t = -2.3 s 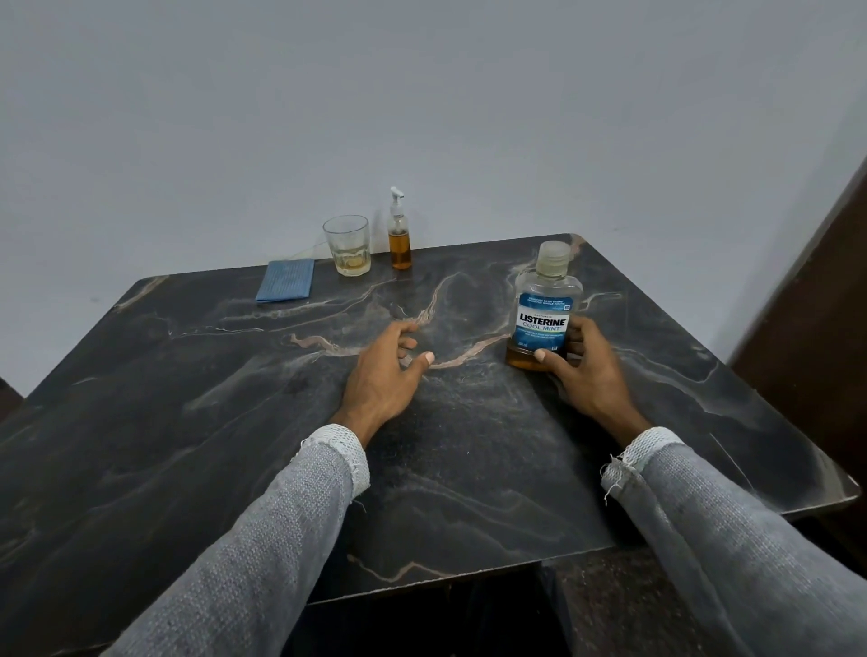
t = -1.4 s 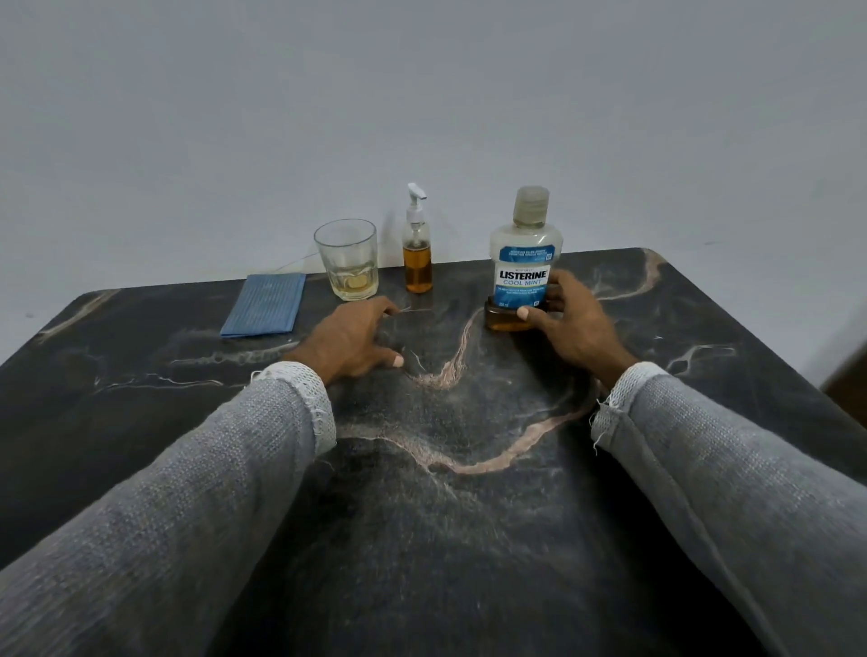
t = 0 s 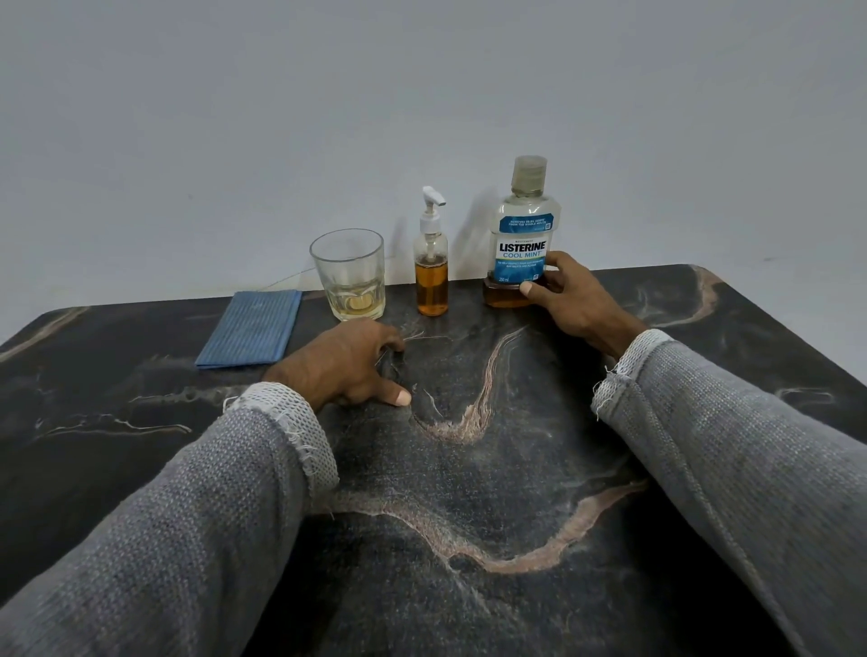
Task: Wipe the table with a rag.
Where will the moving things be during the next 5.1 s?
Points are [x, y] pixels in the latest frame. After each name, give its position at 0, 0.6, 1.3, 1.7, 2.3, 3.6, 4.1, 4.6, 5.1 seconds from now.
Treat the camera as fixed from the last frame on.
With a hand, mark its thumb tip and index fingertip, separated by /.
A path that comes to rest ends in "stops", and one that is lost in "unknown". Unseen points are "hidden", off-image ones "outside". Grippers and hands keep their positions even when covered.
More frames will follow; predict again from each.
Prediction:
folded blue rag: [252, 328] [252, 328] [252, 328] [238, 323] [493, 446] [430, 546] [521, 525] [432, 601] [424, 487]
left hand: [411, 393]/[406, 338] [350, 419]/[346, 379] [276, 452]/[269, 383] [275, 453]/[267, 386] [259, 644]/[251, 529] outside/[269, 622] outside/[268, 633] outside outside
right hand: [522, 287]/[531, 258] [473, 309]/[483, 299] [260, 351]/[263, 338] [257, 325]/[261, 320] [552, 447]/[542, 442] [378, 595]/[393, 494] [493, 550]/[514, 486] [387, 654]/[390, 538] [362, 512]/[393, 451]

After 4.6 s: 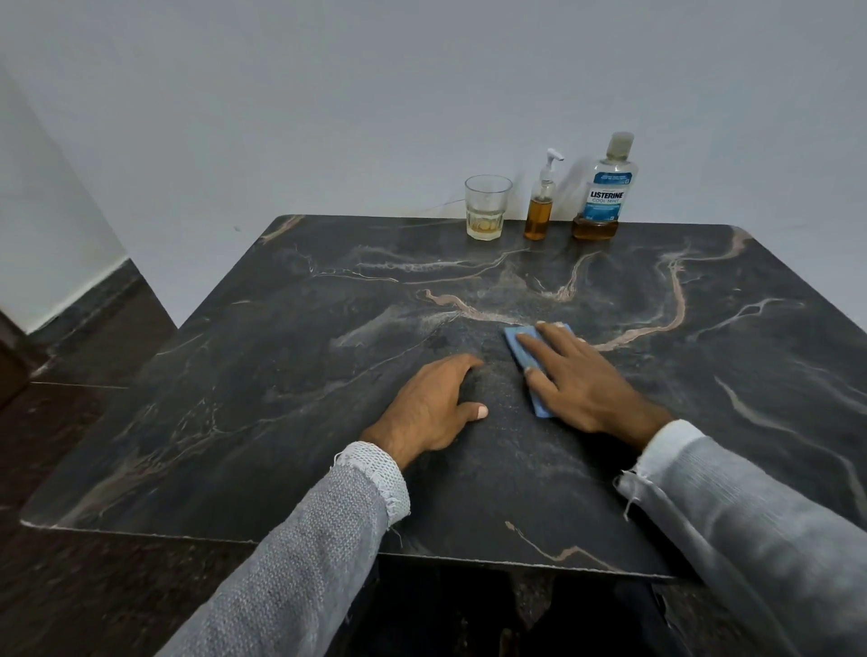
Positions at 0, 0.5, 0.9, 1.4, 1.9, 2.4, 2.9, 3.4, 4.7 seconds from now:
folded blue rag: [542, 363] [534, 321] [540, 348] [502, 290] [429, 383] [577, 323] [478, 292] [524, 304] [417, 238]
left hand: [487, 404]/[481, 355] [470, 390]/[477, 357] [431, 362]/[439, 344] [408, 341]/[417, 326] [391, 330]/[412, 311] [409, 346]/[421, 317] [418, 371]/[425, 328] [406, 359]/[412, 317] [396, 309]/[399, 261]
right hand: [527, 365]/[523, 330] [508, 318]/[520, 299] [522, 347]/[525, 321] [473, 294]/[482, 274] [410, 392]/[398, 358] [563, 319]/[576, 299] [454, 295]/[464, 274] [514, 300]/[520, 288] [398, 253]/[407, 236]

